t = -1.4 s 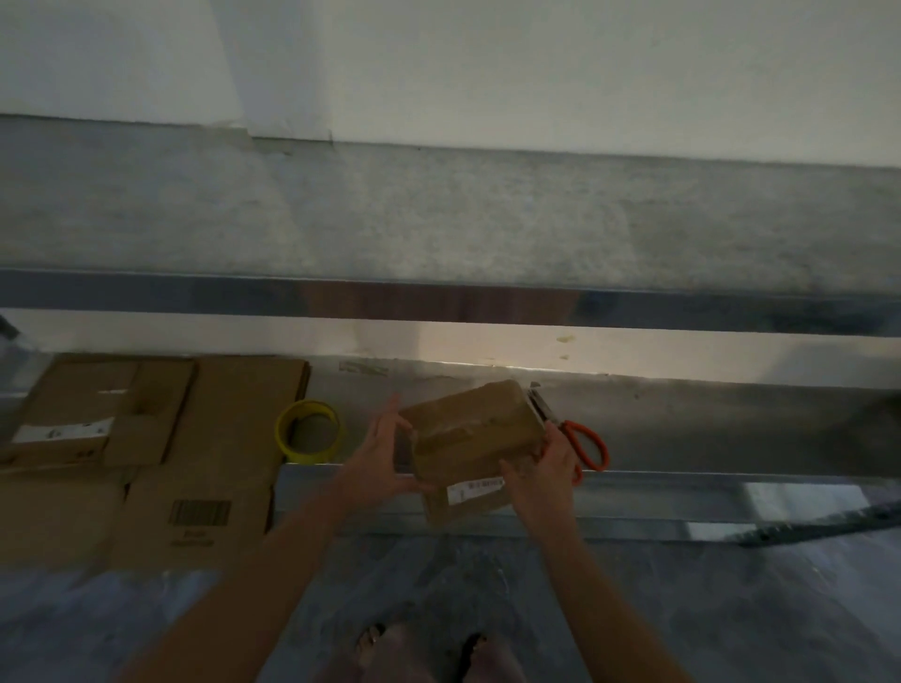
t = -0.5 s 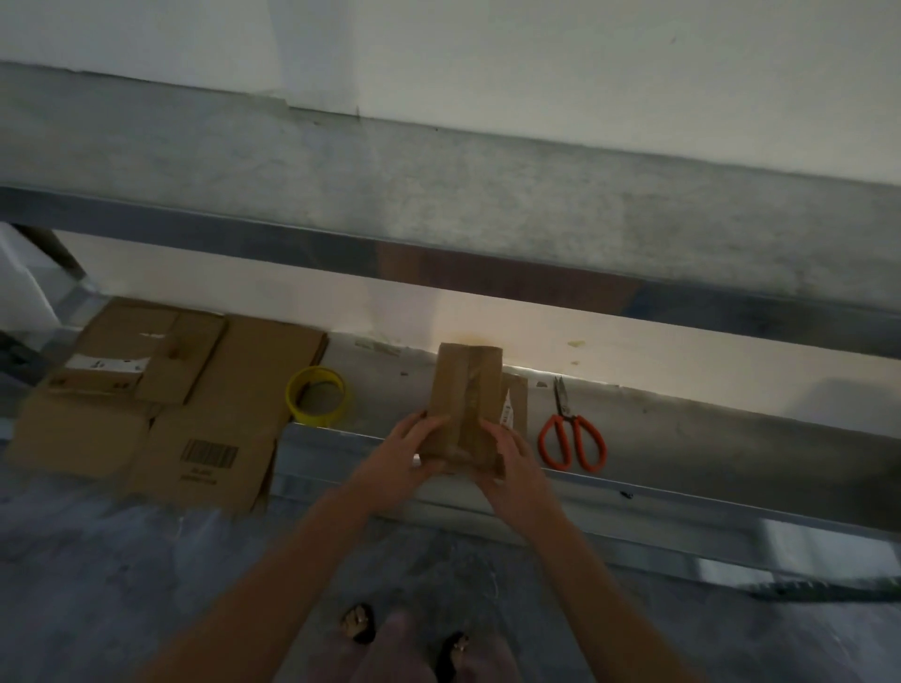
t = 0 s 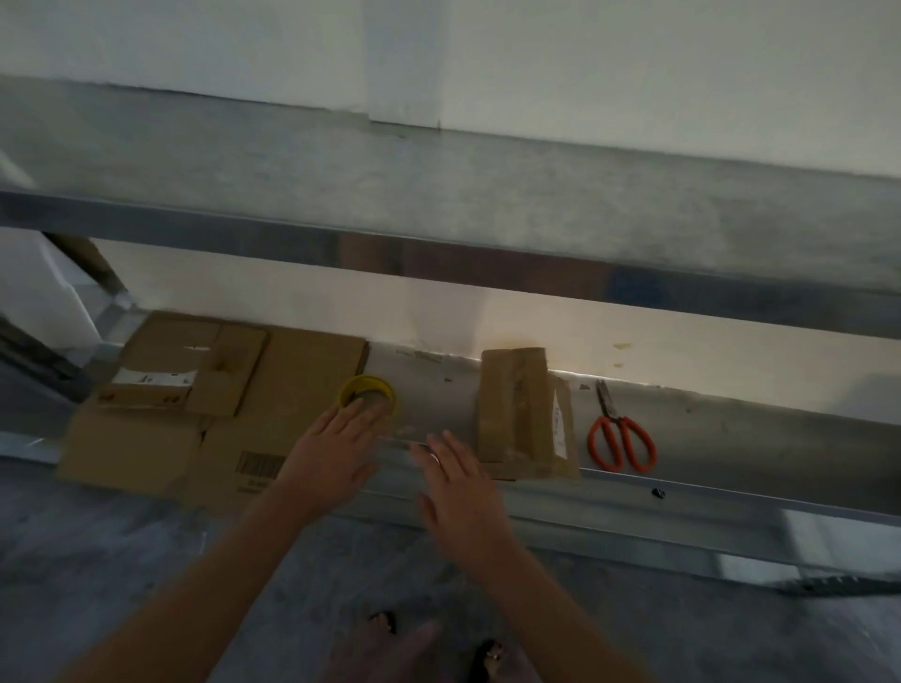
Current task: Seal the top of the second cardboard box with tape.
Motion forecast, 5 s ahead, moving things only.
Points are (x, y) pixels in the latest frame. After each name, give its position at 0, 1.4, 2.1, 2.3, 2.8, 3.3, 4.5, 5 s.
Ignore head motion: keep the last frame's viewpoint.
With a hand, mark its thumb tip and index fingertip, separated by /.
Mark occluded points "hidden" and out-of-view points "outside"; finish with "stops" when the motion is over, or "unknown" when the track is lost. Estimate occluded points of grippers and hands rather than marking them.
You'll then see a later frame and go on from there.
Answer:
yellow tape roll: (367, 399) (435, 461) (453, 467) (456, 457) (443, 466) (433, 453) (453, 460) (428, 463)
left hand: (378, 460)/(384, 418) (447, 475)/(454, 446) (464, 478)/(470, 450) (476, 471)/(476, 445) (456, 472)/(460, 447) (451, 465)/(446, 440) (469, 470)/(474, 405) (446, 461)/(451, 434)
right hand: (421, 485)/(416, 435) (507, 469)/(504, 465) (563, 463)/(561, 459) (567, 460)/(566, 458) (572, 457)/(570, 454) (574, 455)/(572, 450) (535, 450)/(544, 427) (536, 441)/(550, 407)

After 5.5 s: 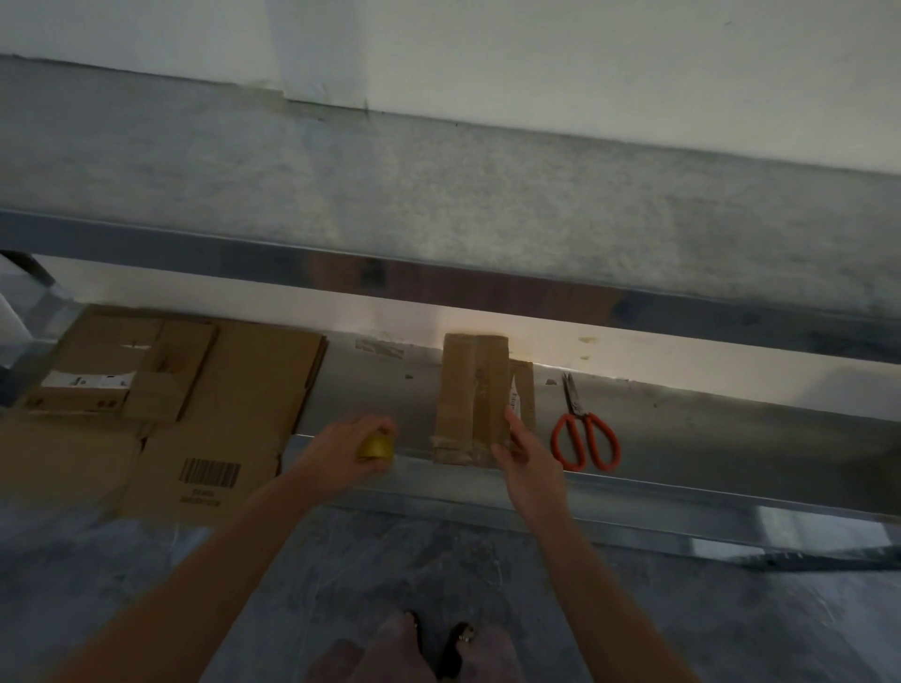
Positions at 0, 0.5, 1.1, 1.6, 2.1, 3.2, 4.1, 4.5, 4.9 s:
yellow tape roll: (374, 446) (379, 439) (369, 447) (363, 455) (359, 455) (364, 443) (364, 459) (361, 463) (359, 453)
red-handled scissors: (579, 423) (579, 423) (586, 441) (435, 559) (405, 536) (416, 518) (571, 434) stops
left hand: (390, 462)/(392, 434) (396, 453)/(396, 427) (382, 460)/(385, 439) (385, 467)/(387, 442) (381, 465)/(384, 442) (381, 454)/(383, 432) (381, 464)/(377, 446) (379, 471)/(377, 451) (380, 462)/(375, 439)
right hand: (494, 444)/(508, 407) (571, 452)/(580, 417) (596, 454)/(611, 465) (429, 562)/(438, 586) (395, 547)/(400, 551) (410, 518)/(426, 521) (563, 452)/(586, 430) (550, 490)/(569, 445) (438, 491)/(459, 442)

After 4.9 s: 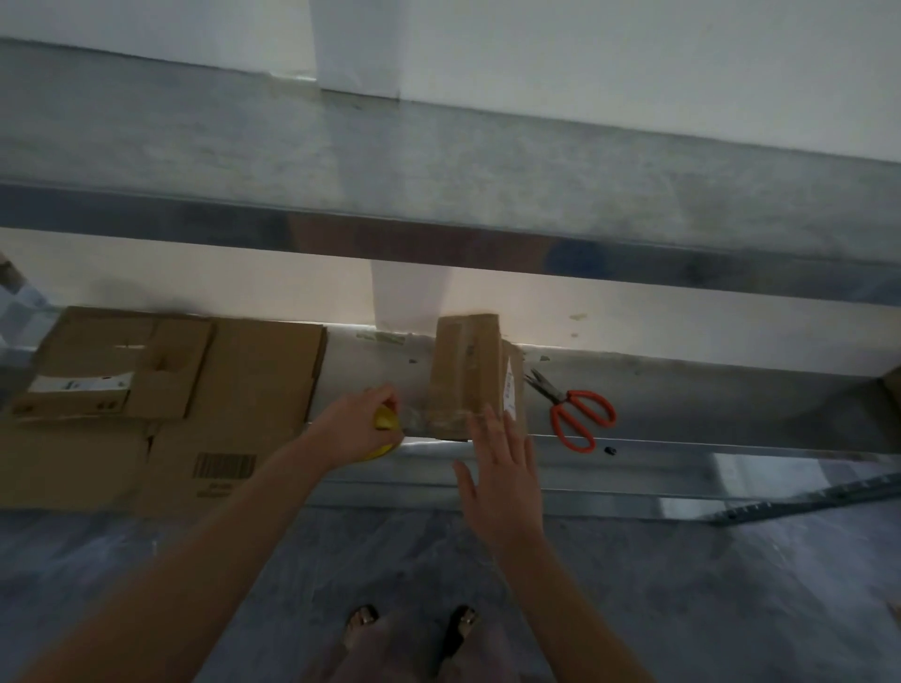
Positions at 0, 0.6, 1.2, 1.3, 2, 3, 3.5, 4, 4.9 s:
yellow tape roll: (381, 430) (347, 410) (338, 421) (336, 419) (335, 379) stops
left hand: (402, 436)/(395, 415) (361, 429)/(358, 406) (345, 422)/(360, 389) (337, 423)/(353, 386) (348, 416)/(368, 379) (436, 448)/(431, 408) (466, 410)/(447, 401) (468, 419)/(462, 389) (451, 419)/(462, 385)
right hand: (459, 459)/(474, 413) (443, 439)/(450, 396) (365, 408)/(366, 411) (360, 412)/(360, 417) (388, 417)/(392, 416) (484, 441)/(493, 402) (504, 431)/(500, 408) (501, 424)/(502, 413) (512, 427)/(507, 412)

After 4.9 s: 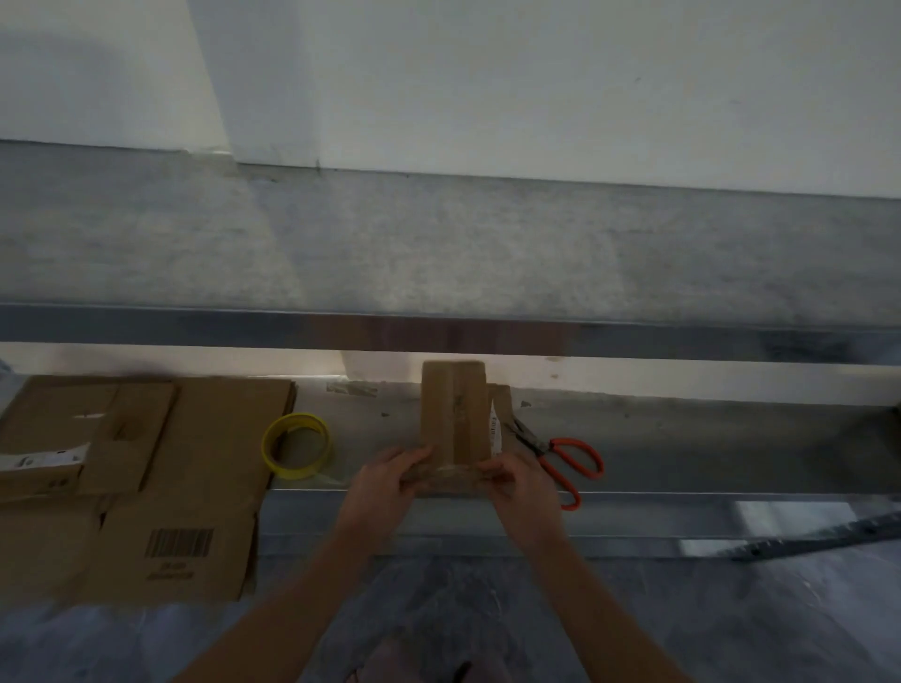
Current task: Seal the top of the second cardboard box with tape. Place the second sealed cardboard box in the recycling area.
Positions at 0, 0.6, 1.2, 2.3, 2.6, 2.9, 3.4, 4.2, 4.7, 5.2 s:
small taped cardboard box: (460, 425) (461, 424) (447, 439) (434, 430) (428, 436) (443, 437) (455, 433) (846, 540) outside outside
left hand: (420, 482)/(431, 444) (432, 502)/(451, 467) (439, 501)/(408, 453) (425, 487)/(416, 441) (421, 494)/(393, 433) (419, 502)/(404, 437) (372, 488)/(367, 427) (669, 552)/(686, 490) outside/(886, 496) outside
right hand: (487, 487)/(479, 472) (480, 490)/(479, 457) (477, 492)/(475, 471) (440, 516)/(435, 481) (450, 501)/(477, 456) (452, 503)/(482, 453) (455, 490)/(484, 436) (817, 598)/(855, 536) outside outside

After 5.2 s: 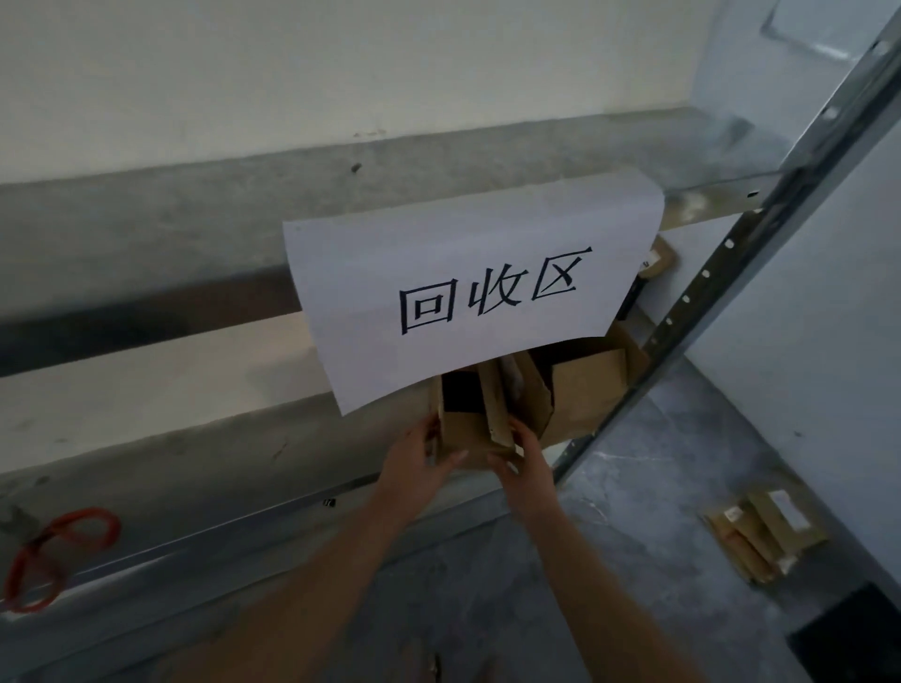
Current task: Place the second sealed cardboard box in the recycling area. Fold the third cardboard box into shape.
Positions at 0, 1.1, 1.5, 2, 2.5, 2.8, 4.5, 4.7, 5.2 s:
small taped cardboard box: (473, 413) (412, 473) hidden hidden hidden hidden hidden hidden hidden
left hand: (469, 449)/(445, 414) (92, 617)/(82, 537) outside outside outside outside outside outside outside
right hand: (491, 459)/(505, 421) (160, 599)/(184, 520) outside outside outside outside outside outside outside

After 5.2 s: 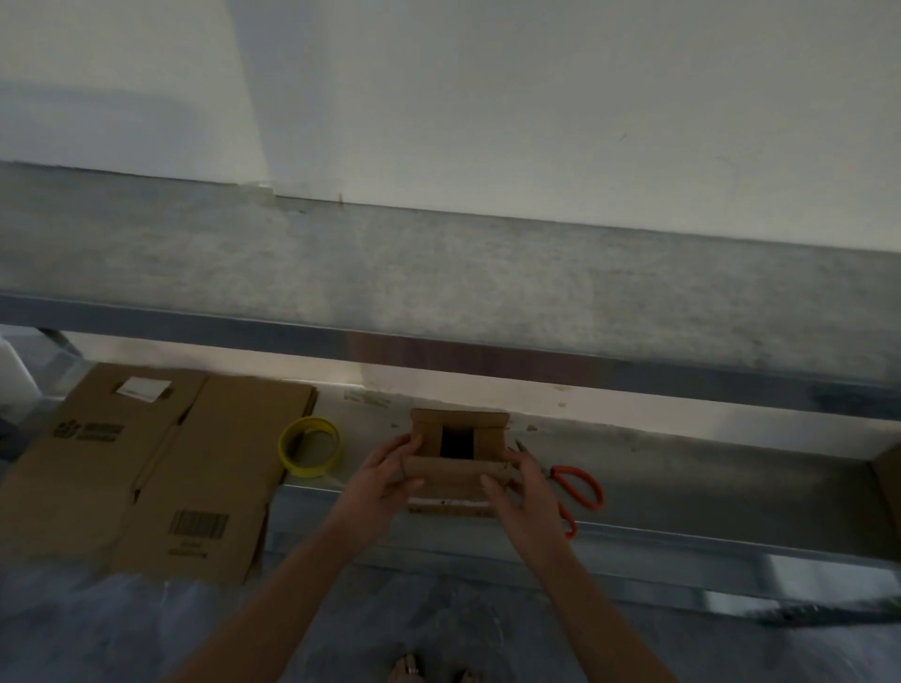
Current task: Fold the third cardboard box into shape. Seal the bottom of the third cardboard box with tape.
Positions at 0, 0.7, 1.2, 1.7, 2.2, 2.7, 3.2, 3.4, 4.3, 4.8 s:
yellow tape roll: (310, 446) (310, 446) (310, 446) (310, 446) (310, 446) (310, 446) (310, 446) (311, 446) (332, 443) (401, 428)
small cardboard box with white label strip: (459, 463) (444, 460) (453, 476) (438, 453) stops
left hand: (419, 481)/(417, 434) (414, 450)/(420, 424) (429, 477)/(430, 435) (411, 447)/(410, 413) (418, 449)/(415, 411) (324, 476)/(333, 428) (284, 489)/(302, 460) (289, 479)/(308, 461) (309, 439)/(338, 423) (401, 427)/(414, 376)
right hand: (479, 475)/(491, 451) (468, 454)/(477, 420) (479, 469)/(487, 435) (458, 441)/(466, 409) (464, 448)/(474, 413) (377, 487)/(385, 441) (339, 488)/(353, 454) (350, 482)/(353, 472) (371, 459)/(370, 453) (467, 421)/(473, 423)

